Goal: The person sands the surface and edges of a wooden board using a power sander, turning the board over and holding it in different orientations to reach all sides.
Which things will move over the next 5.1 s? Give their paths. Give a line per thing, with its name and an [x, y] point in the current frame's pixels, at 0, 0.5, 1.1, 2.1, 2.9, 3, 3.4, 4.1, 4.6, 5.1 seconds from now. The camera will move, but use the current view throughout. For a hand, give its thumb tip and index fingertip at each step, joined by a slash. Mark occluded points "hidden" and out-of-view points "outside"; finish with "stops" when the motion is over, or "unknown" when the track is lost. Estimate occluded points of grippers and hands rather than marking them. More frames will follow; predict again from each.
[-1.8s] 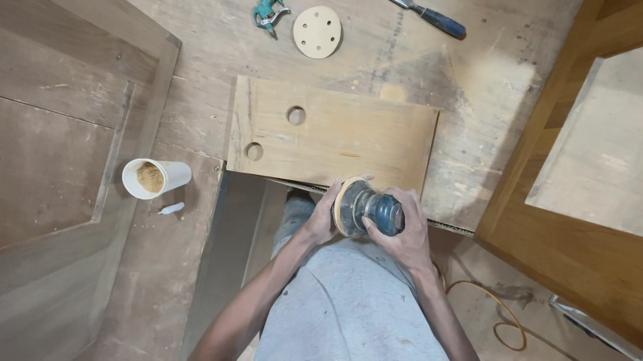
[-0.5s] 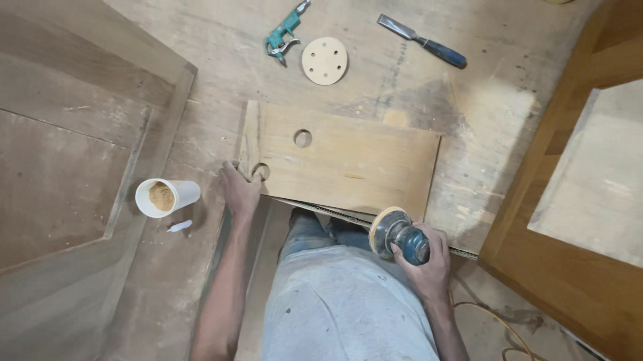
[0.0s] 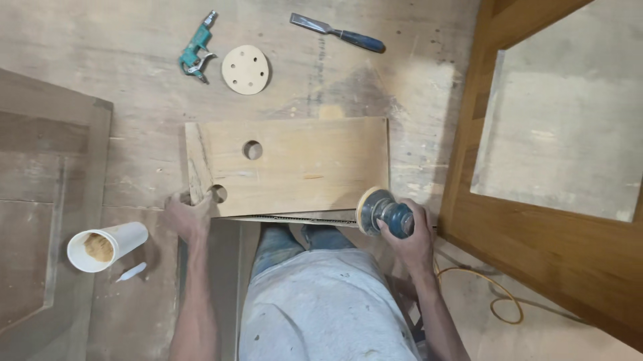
blue orbital power sander: [385, 215] [383, 182] [381, 196] [373, 138] [376, 140] [375, 145] [377, 188] [372, 180] [376, 129] [378, 133]
left hand: [212, 194]/[193, 193] [217, 189]/[195, 177] stops
right hand: [379, 221]/[402, 198] [375, 190]/[385, 167] [372, 208]/[379, 185] [363, 151]/[379, 127] [366, 150]/[384, 124] [366, 158]/[384, 133] [367, 197]/[383, 175] [362, 189]/[378, 167] [366, 137]/[385, 114] [370, 143]/[387, 119]

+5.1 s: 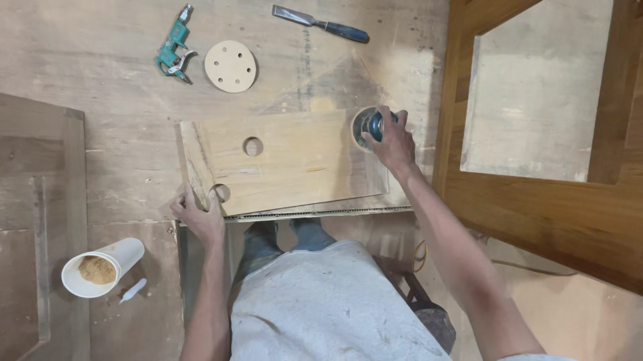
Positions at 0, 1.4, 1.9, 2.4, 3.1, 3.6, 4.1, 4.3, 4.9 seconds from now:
blue orbital power sander: [372, 126] [263, 196] [232, 207] [302, 195] [377, 184] [308, 190] [238, 201] [233, 204] [330, 193]
left hand: [215, 195]/[188, 183] [207, 207]/[187, 183] [203, 194]/[186, 177] [214, 198]/[186, 177] [216, 202]/[188, 178] [214, 212]/[188, 178] [207, 202]/[191, 177] [205, 199]/[188, 179] [210, 203]/[183, 178]
right hand: [364, 137]/[379, 112] [256, 214]/[257, 190] [219, 223]/[214, 202] [289, 203]/[292, 189] [371, 180]/[381, 170] [298, 191]/[311, 176] [233, 216]/[231, 191] [231, 221]/[226, 195] [318, 203]/[333, 178]

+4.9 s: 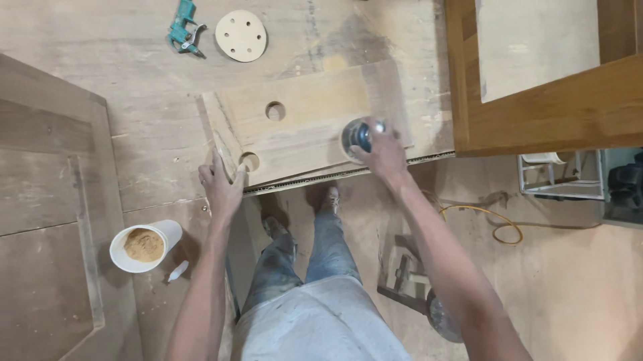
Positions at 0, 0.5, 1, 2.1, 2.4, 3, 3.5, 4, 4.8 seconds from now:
blue orbital power sander: [362, 138] [344, 122] [259, 128] [320, 100] [344, 97] [378, 80] [320, 80] [274, 86] [219, 99]
right hand: [351, 151]/[361, 123] [337, 134]/[346, 104] [257, 146]/[253, 118] [315, 113]/[321, 86] [338, 105]/[348, 79] [368, 85]/[389, 57] [310, 78]/[322, 62] [261, 80]/[272, 68] [204, 100]/[212, 86]

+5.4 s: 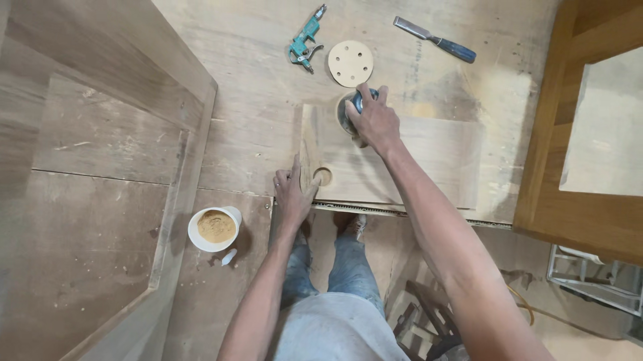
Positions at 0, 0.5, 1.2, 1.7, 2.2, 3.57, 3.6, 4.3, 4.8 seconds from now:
blue orbital power sander: [358, 109] [409, 118] [458, 128] [374, 121] [356, 130] [352, 170] [355, 171] [466, 187] [371, 186]
left hand: [318, 180]/[297, 155] [319, 183]/[298, 157] [318, 183]/[297, 156] [317, 181]/[297, 156] [317, 182]/[297, 157] [313, 179]/[298, 158] [314, 179]/[298, 157] [308, 191]/[298, 169] [294, 213]/[296, 193]
right hand: [345, 103]/[356, 94] [400, 109]/[414, 100] [456, 116]/[474, 110] [362, 127]/[372, 105] [342, 133]/[349, 117] [343, 179]/[343, 157] [347, 180]/[347, 158] [459, 191]/[478, 172] [361, 193]/[366, 173]

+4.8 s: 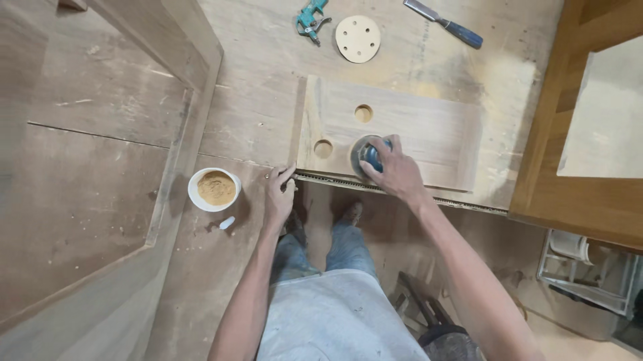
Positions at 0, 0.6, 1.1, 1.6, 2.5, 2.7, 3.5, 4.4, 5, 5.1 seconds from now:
blue orbital power sander: [371, 156] [318, 154] [310, 136] [298, 151] [347, 161] [337, 163] [306, 127] [296, 146] [301, 97] [300, 91]
left hand: [293, 183]/[295, 163] [288, 185]/[295, 168] [284, 184]/[294, 169] [285, 191]/[294, 176] [305, 189]/[308, 179] [339, 164]/[334, 144] [291, 165]/[290, 163] [272, 172]/[274, 158] [302, 162]/[295, 155] [302, 161]/[295, 154]
right hand: [361, 162]/[367, 144] [308, 164]/[314, 143] [304, 143]/[306, 122] [299, 166]/[294, 139] [345, 178]/[348, 145] [336, 184]/[339, 144] [302, 141]/[299, 116] [296, 162]/[290, 136] [298, 109]/[300, 82] [296, 103]/[300, 75]

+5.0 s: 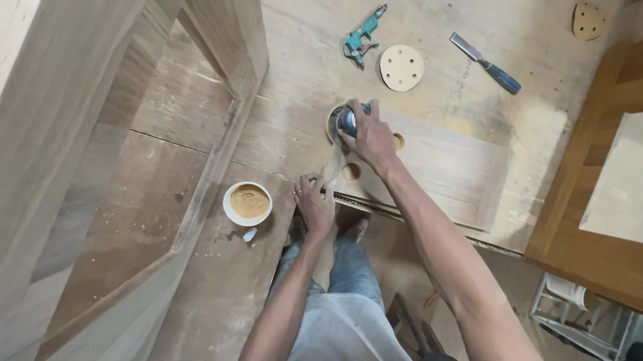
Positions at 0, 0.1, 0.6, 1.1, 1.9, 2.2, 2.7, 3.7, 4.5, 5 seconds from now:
blue orbital power sander: [347, 122] [346, 116] [373, 100] [349, 108] [478, 147] [449, 136] [366, 99] [356, 188] [480, 209] [442, 187]
left hand: [334, 183]/[327, 175] [334, 183]/[327, 175] [335, 183]/[327, 173] [335, 184]/[327, 171] [337, 183]/[327, 172] [336, 181]/[326, 169] [335, 183]/[327, 170] [322, 164]/[322, 158] [346, 177]/[334, 150] [346, 177]/[334, 151]
right hand: [341, 133]/[348, 108] [340, 127]/[348, 101] [363, 106]/[378, 82] [341, 116]/[352, 89] [470, 146]/[501, 127] [436, 133]/[464, 117] [355, 96]/[368, 80] [348, 193]/[352, 178] [472, 207]/[490, 198] [433, 190]/[442, 172]

